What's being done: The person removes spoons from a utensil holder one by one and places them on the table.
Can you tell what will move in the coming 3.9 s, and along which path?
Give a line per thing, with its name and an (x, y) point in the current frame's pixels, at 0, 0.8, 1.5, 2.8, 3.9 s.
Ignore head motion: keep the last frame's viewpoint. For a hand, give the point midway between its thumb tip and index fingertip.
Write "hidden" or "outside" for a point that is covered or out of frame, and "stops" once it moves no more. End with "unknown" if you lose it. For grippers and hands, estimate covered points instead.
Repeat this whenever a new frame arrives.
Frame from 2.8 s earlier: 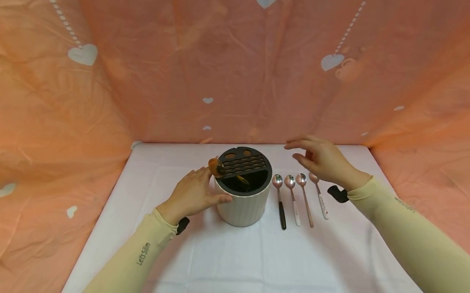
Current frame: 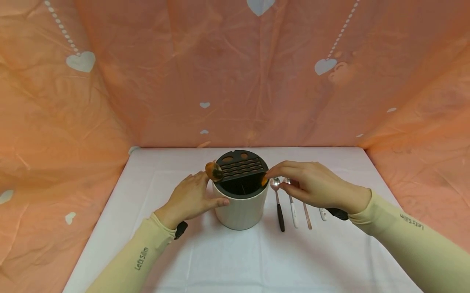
gold spoon with dark green handle: (264, 181) (264, 183) hidden (261, 161) (312, 149)
right hand: (270, 183) (269, 189) (253, 181) (267, 147) (320, 124)

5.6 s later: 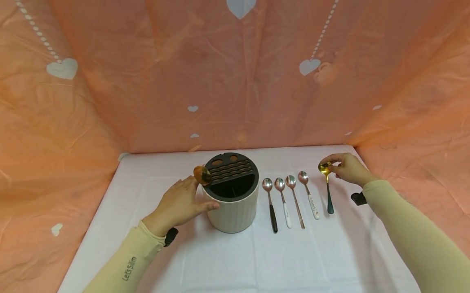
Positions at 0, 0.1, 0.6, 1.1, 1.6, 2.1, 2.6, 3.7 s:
gold spoon with dark green handle: (328, 187) (327, 188) (324, 192) (321, 193) stops
right hand: (322, 167) (321, 168) (317, 172) (316, 175) (314, 176) (314, 175) (314, 175) (296, 149)

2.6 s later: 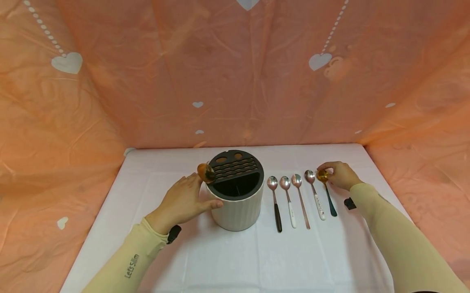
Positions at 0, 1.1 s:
right hand: (321, 174) (304, 148)

